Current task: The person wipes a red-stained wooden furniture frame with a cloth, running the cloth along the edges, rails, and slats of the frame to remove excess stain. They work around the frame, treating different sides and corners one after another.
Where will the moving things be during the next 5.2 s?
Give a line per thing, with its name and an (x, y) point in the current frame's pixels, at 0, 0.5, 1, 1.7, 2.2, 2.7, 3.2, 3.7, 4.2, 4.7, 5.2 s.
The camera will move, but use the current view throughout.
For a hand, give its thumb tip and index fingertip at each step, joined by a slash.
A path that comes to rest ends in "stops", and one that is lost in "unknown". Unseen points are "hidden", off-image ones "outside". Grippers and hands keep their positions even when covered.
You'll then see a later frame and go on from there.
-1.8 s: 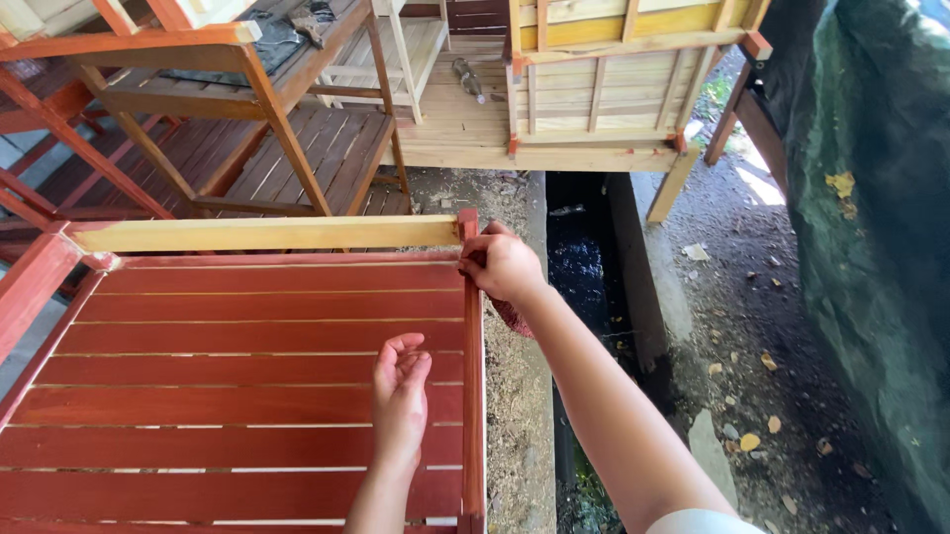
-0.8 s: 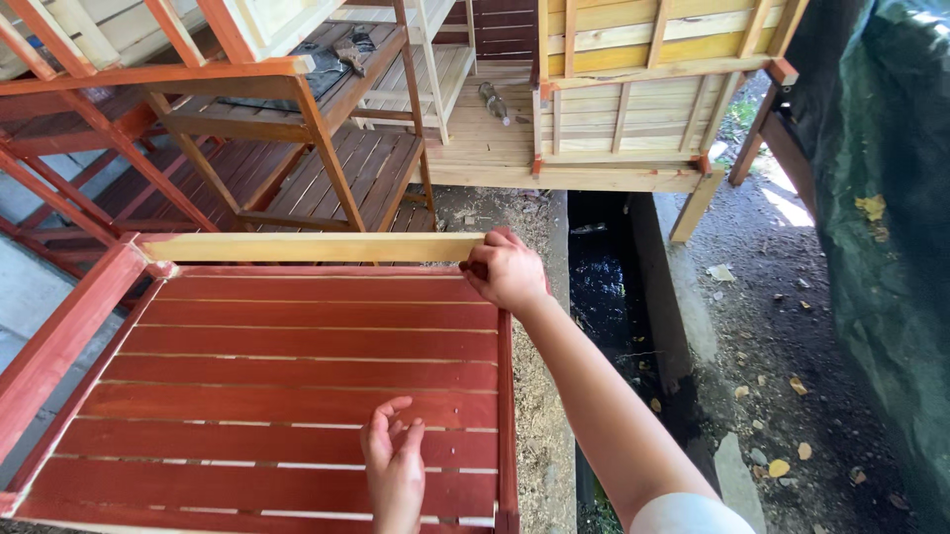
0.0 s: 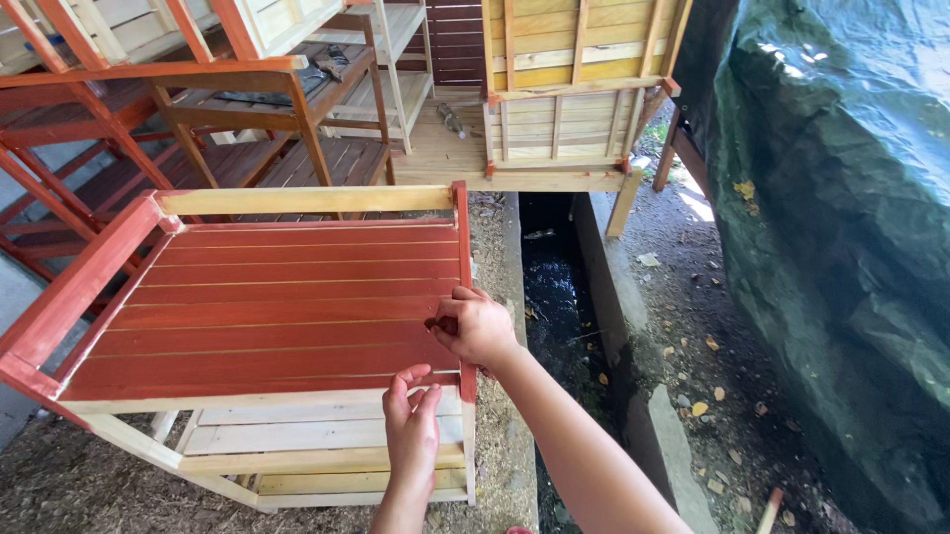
red-brown stained cloth: (447, 325) (498, 379) (524, 369) (560, 381) (568, 359) (551, 372) (526, 404) (501, 389) (504, 433) (471, 380) (473, 314)
left hand: (435, 388)/(426, 372) (511, 433)/(491, 387) (509, 378)/(499, 379) (550, 349)/(536, 353) (525, 345)/(506, 335) (520, 334)/(534, 335) (460, 343)/(459, 340) (436, 326)/(434, 311) (435, 322)/(427, 309) (415, 320)/(408, 308) (388, 335)/(379, 322)
right hand: (435, 332)/(443, 323) (499, 328)/(505, 327) (569, 333)/(559, 333) (578, 350)/(548, 348) (598, 320)/(582, 319) (551, 352)/(553, 322) (549, 358)/(540, 344) (467, 380)/(457, 364) (478, 413)/(459, 392) (469, 404)/(459, 387) (463, 317)/(454, 307)

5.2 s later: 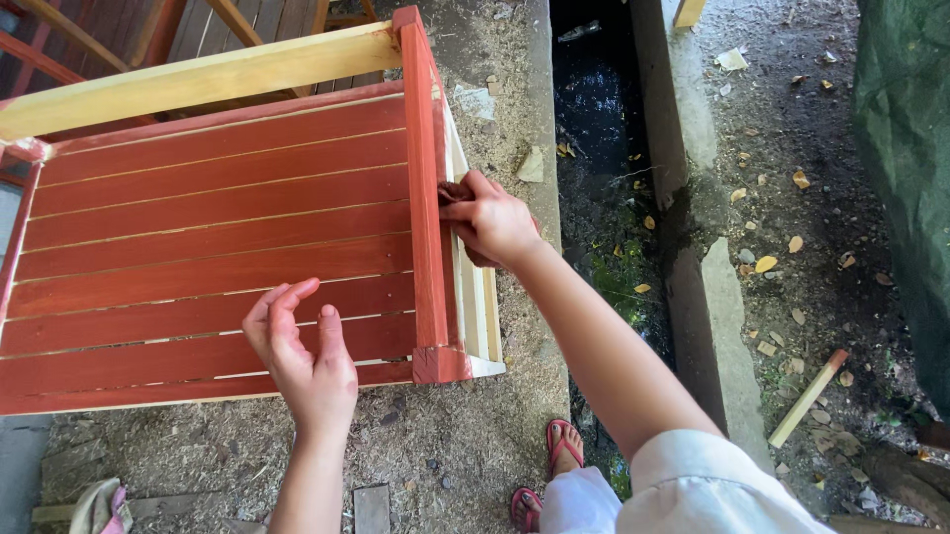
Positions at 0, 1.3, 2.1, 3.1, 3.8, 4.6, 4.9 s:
red-brown stained cloth: (466, 223) (489, 323) (456, 137) (464, 178) (476, 184) (492, 159) (463, 165)
left hand: (330, 305)/(314, 286) (322, 302)/(297, 276) (369, 213)/(359, 185) (364, 202)/(355, 178) (354, 207)/(346, 186) (354, 221)/(349, 200) (355, 236)/(349, 215)
right hand: (453, 228)/(438, 216) (476, 318)/(452, 307) (452, 133)/(435, 126) (435, 138)/(427, 125) (433, 134)/(429, 116) (462, 125)/(464, 111) (433, 131)/(431, 114)

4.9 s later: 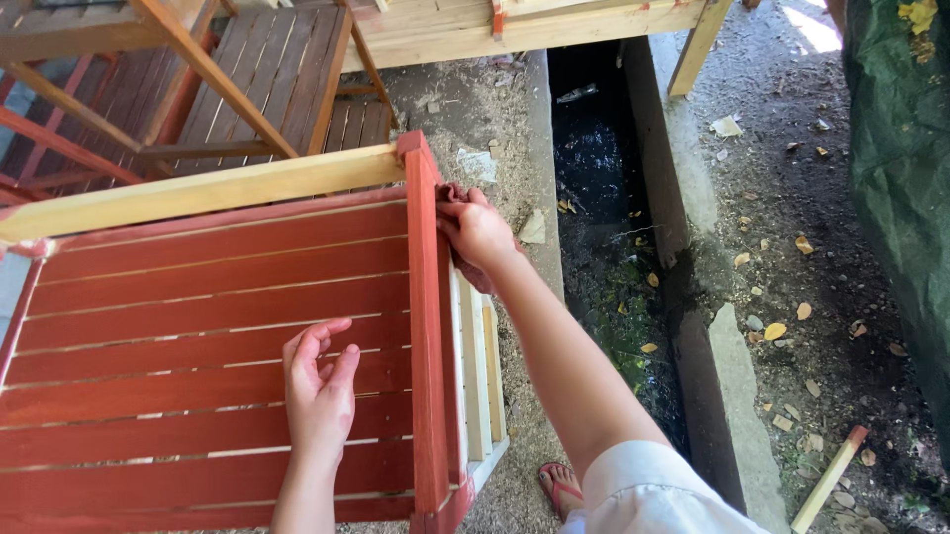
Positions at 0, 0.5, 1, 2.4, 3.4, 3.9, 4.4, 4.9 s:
red-brown stained cloth: (466, 255) (487, 338) (524, 453) (465, 447) (465, 274) (471, 445) (464, 390) (480, 460)
left hand: (355, 346)/(349, 325) (355, 394)/(347, 369) (397, 458)/(388, 427) (352, 470)/(351, 451) (328, 422)/(319, 408) (361, 462)/(352, 447) (364, 497)/(358, 482) (345, 455)/(340, 441)
right hand: (436, 224)/(435, 206) (452, 308)/(446, 287) (481, 415)/(458, 398) (469, 441)/(469, 423) (454, 246)/(463, 236) (468, 442)/(475, 431) (457, 381)/(468, 362) (472, 444)/(489, 411)

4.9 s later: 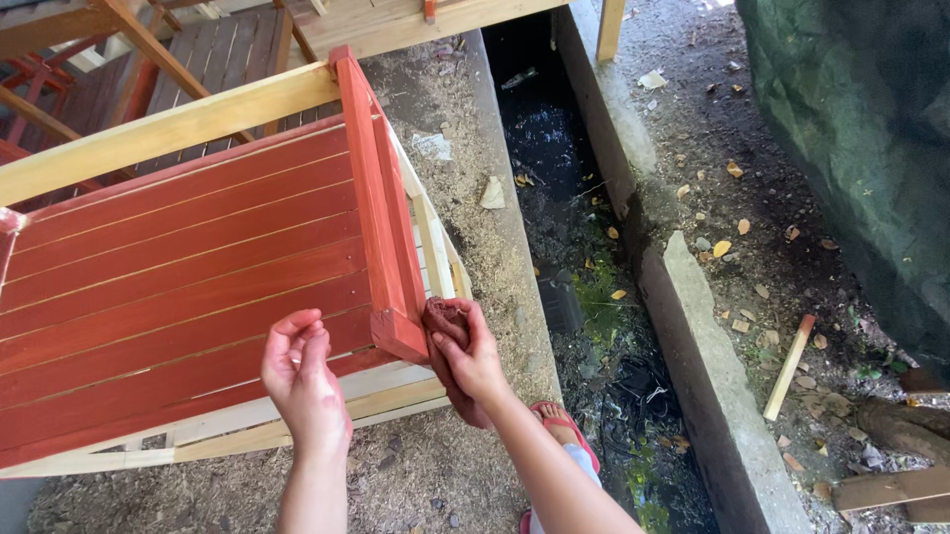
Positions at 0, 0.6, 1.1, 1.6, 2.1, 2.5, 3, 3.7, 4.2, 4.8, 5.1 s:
red-brown stained cloth: (450, 349) (422, 218) (438, 308) (457, 383) (431, 329) (425, 256) (406, 159) (417, 210) (427, 253) (409, 178) (416, 212)
left hand: (318, 330)/(312, 317) (287, 291)/(277, 275) (313, 302)/(306, 289) (308, 322)/(301, 316) (273, 319)/(265, 312) (295, 244)/(289, 233) (304, 225)/(298, 212) (296, 204)/(290, 190) (300, 195)/(298, 182) (289, 218)/(287, 205) (300, 204)/(298, 193)
right hand: (441, 336)/(452, 304) (412, 199)/(423, 166) (426, 288)/(426, 257) (448, 375)/(442, 337) (429, 332)/(426, 303) (418, 254)/(413, 225) (395, 141)/(395, 115) (412, 192)/(406, 166) (422, 240)/(410, 214) (402, 149)/(397, 126) (416, 210)/(404, 180)

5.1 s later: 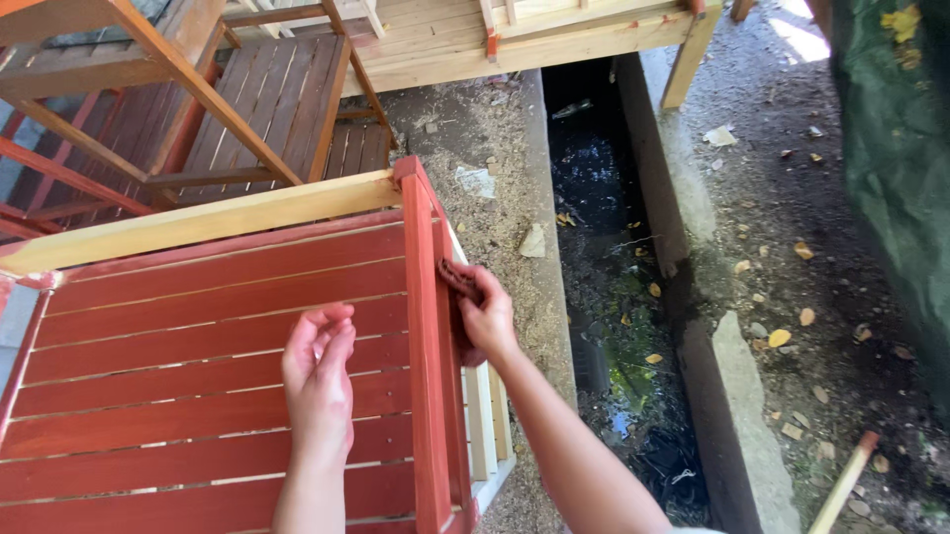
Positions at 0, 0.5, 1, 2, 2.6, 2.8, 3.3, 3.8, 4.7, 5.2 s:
red-brown stained cloth: (463, 304) (481, 428) (569, 427) (838, 266) (644, 230) (587, 226) (605, 168) (567, 147) (548, 197) (516, 261)
left hand: (347, 328)/(346, 313) (383, 344)/(381, 328) (575, 412)/(553, 348) (788, 224)/(780, 205) (651, 202)/(613, 183) (588, 181)/(578, 183) (623, 126)/(577, 131) (529, 127)/(511, 131) (543, 210)/(527, 205) (451, 262)/(445, 249)
right hand: (463, 300)/(454, 269) (485, 430)/(472, 397) (568, 399)/(581, 359) (874, 202)/(841, 181) (645, 171)/(624, 166) (582, 168)/(564, 165) (617, 155)/(597, 156) (554, 93)/(544, 97) (515, 153)/(512, 160) (540, 253)/(516, 259)

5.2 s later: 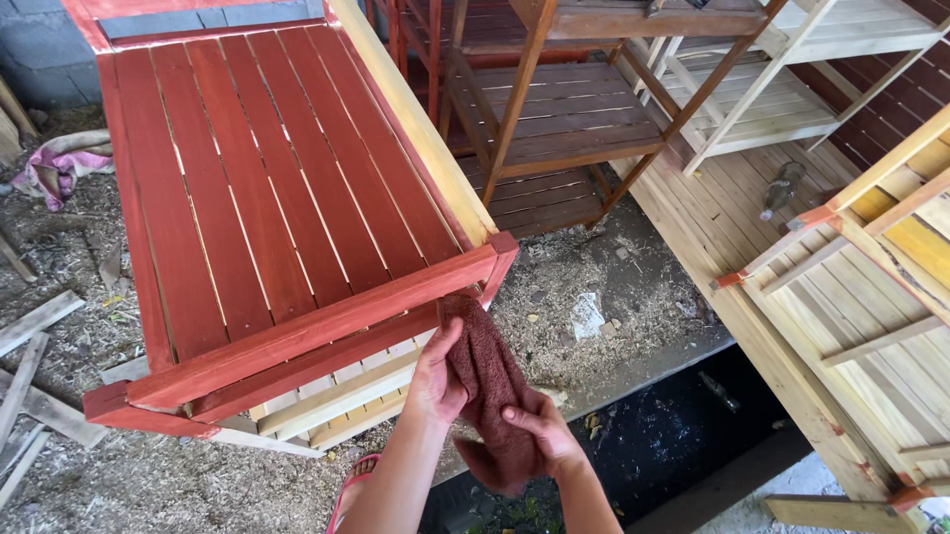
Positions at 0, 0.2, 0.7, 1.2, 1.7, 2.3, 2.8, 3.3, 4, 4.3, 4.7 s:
red-brown stained cloth: (488, 389) (511, 387) (514, 378) (519, 389) (512, 379) (495, 414) (508, 400) (505, 382) (497, 407) (502, 397) (501, 394)
left hand: (455, 322)/(469, 311) (483, 328)/(476, 297) (476, 299)/(471, 289) (501, 314)/(492, 292) (491, 305)/(489, 288) (490, 336)/(480, 304) (463, 314)/(470, 312) (475, 301)/(474, 283) (471, 316)/(483, 306) (463, 317)/(479, 304) (479, 311)/(478, 281)
right hand: (508, 411)/(499, 387) (525, 395)/(515, 363) (517, 366)/(503, 329) (525, 393)/(510, 360) (515, 377)/(505, 347) (492, 394)/(477, 368) (523, 408)/(508, 370) (507, 366)/(498, 346) (505, 407)/(490, 373) (511, 397)/(493, 376) (501, 387)/(485, 363)

